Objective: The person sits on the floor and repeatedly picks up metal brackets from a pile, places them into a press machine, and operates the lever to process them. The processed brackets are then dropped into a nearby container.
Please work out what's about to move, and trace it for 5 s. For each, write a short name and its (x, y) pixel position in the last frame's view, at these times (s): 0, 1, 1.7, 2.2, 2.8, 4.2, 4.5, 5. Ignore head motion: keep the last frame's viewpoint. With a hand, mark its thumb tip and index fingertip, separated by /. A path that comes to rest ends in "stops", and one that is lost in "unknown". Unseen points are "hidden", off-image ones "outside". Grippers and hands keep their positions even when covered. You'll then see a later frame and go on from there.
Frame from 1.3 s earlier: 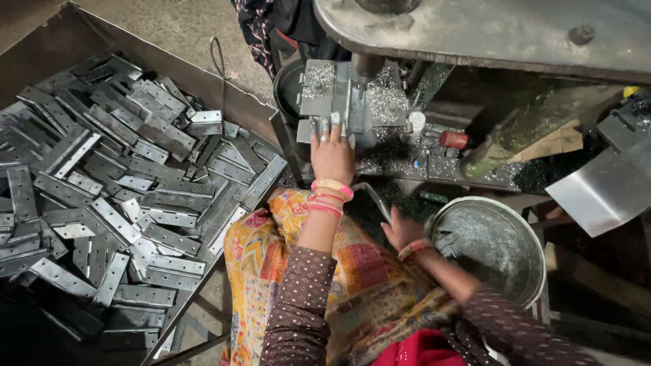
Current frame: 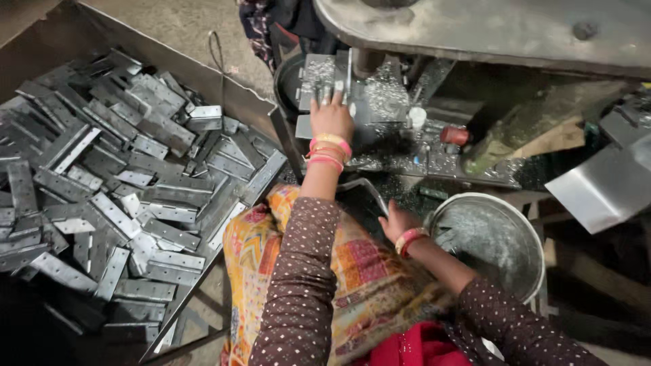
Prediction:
bent metal press lever: (374, 193) (379, 173) (380, 166) (380, 177) (378, 182) (378, 196) (380, 180) (390, 187)
steel hinge bracket: (344, 83) (344, 109) (346, 92) (343, 106) (347, 110) (347, 92) (345, 88) (329, 114)
left hand: (350, 101)/(345, 106) (363, 119)/(363, 113) (359, 115)/(351, 110) (354, 142)/(351, 135) (349, 140)/(344, 136) (354, 123)/(353, 121) (350, 114)/(348, 112) (340, 123)/(339, 118)
right hand: (377, 217)/(390, 206) (391, 170)/(407, 154) (384, 176)/(397, 156) (381, 195)/(391, 184) (380, 208)/(393, 192) (378, 216)/(391, 206) (376, 205)/(394, 191) (384, 207)/(399, 198)

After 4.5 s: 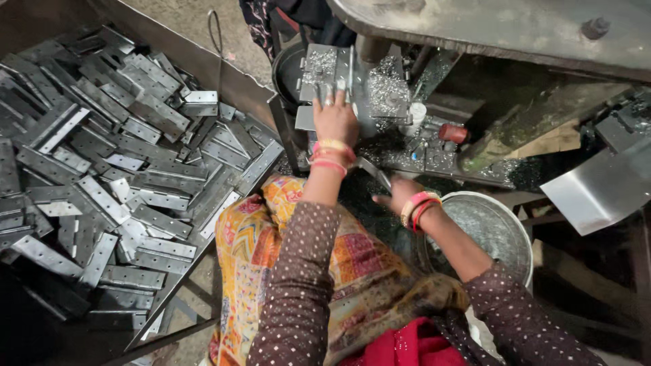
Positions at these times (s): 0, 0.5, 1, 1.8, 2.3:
bent metal press lever: (377, 175) (387, 182) (383, 160) (379, 175) (375, 174)
steel hinge bracket: (347, 79) (330, 105) hidden hidden hidden
steel hinge bracket: hidden hidden (167, 165) (253, 122) (353, 121)
left hand: (351, 106)/(349, 104) (340, 115)/(339, 110) (182, 175)/(191, 157) (253, 153)/(253, 145) (365, 158)/(356, 145)
right hand: (372, 199)/(391, 186) (381, 202)/(395, 194) (398, 182)/(409, 164) (379, 203)/(395, 188) (376, 201)/(392, 181)

